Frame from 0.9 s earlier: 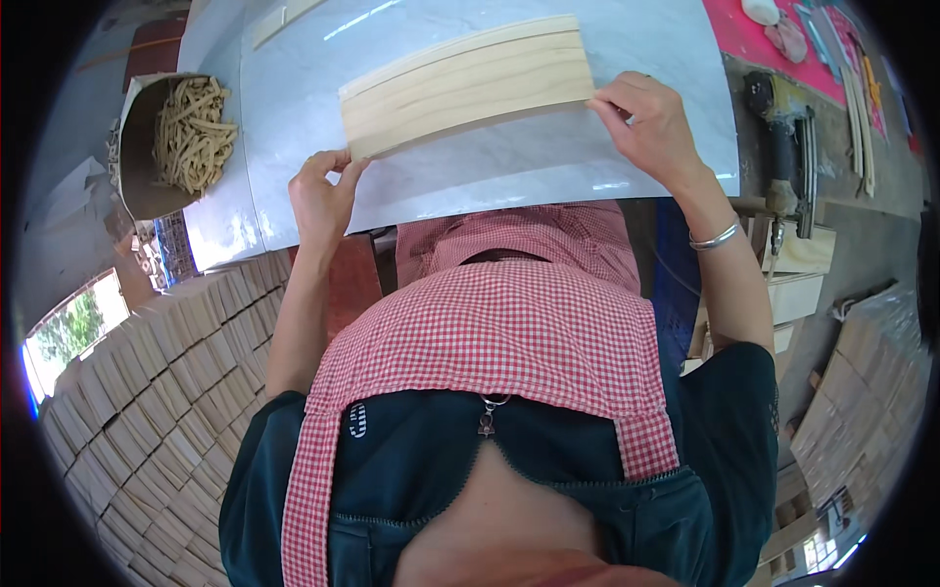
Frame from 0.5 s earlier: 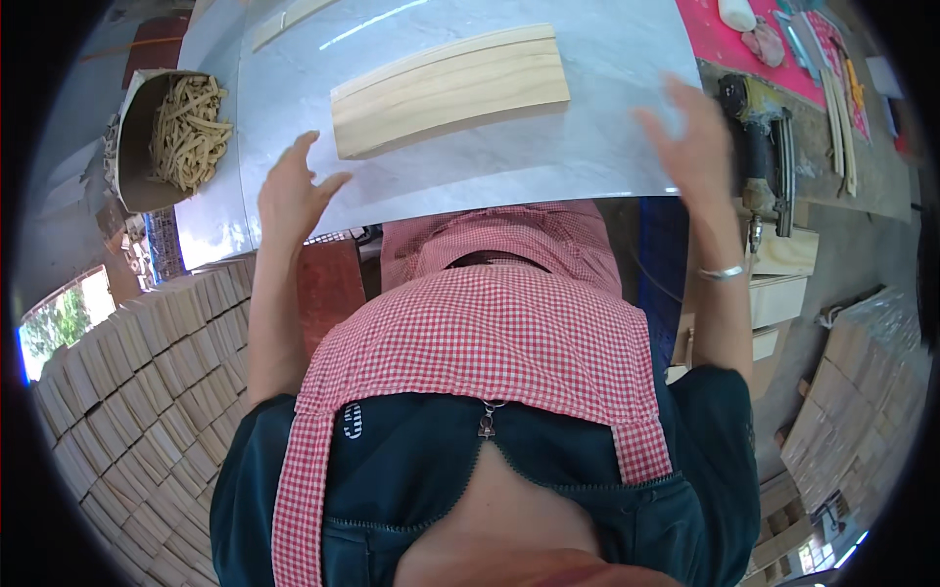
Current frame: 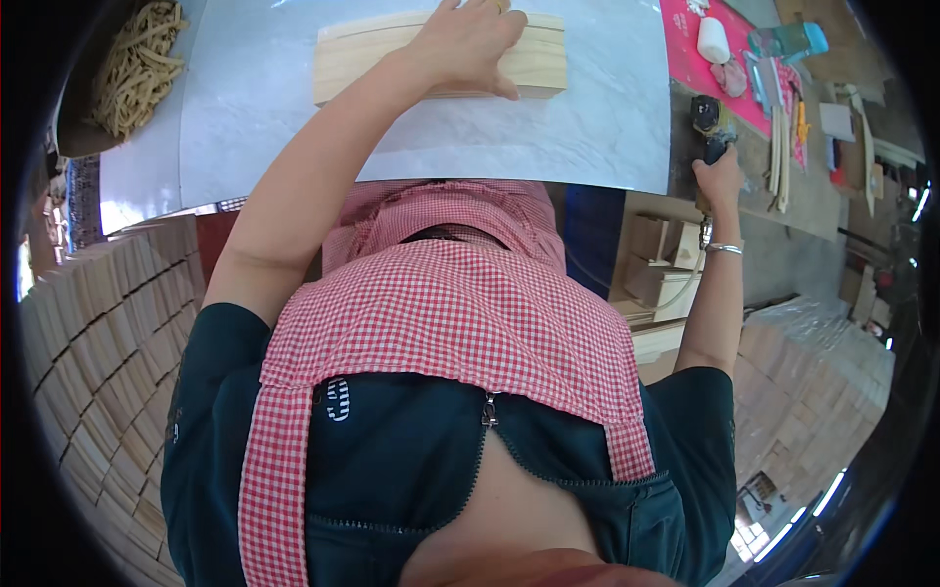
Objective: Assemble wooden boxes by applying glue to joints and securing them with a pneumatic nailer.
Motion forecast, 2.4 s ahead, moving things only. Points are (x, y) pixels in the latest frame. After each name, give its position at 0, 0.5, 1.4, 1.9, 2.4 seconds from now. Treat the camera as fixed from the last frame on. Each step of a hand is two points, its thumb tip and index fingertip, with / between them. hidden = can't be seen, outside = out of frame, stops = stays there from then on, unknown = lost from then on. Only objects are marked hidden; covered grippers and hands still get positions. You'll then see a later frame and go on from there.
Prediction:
light wooden box: (438, 57) (439, 68) (469, 71) (477, 63) (479, 65)
yellow pneumatic nailer: (714, 136) (661, 132) (650, 133) (616, 121) (608, 113)
left hand: (519, 89)/(509, 40) (519, 91)/(509, 57) (423, 111)/(422, 64) (428, 108)/(423, 79) (432, 109)/(424, 76)
right hand: (703, 154)/(721, 157) (646, 148)/(660, 169) (621, 149)/(635, 167) (595, 142)/(610, 152) (583, 131)/(598, 143)

